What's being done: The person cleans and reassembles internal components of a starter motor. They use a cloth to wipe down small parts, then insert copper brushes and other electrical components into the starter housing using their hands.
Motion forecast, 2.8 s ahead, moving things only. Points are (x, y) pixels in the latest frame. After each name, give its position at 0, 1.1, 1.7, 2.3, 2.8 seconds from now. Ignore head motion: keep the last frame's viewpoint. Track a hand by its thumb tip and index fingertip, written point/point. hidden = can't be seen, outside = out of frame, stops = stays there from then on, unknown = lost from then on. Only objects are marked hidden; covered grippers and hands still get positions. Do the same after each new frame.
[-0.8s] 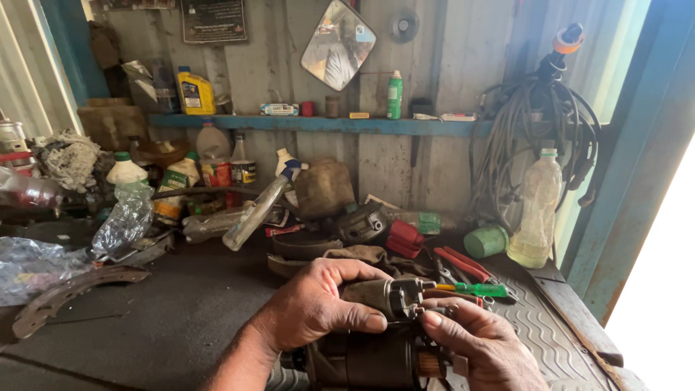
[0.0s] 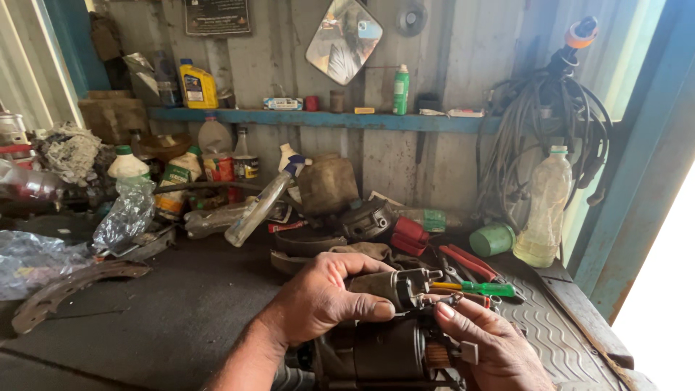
left hand: (390, 308)/(401, 283) (399, 310)/(402, 286) (373, 302)/(385, 276) (361, 300)/(374, 274) (363, 304)/(376, 276)
right hand: (443, 303)/(423, 293) (455, 310)/(443, 296) (463, 319)/(432, 299) (468, 320)/(443, 304) (441, 344)/(438, 307)

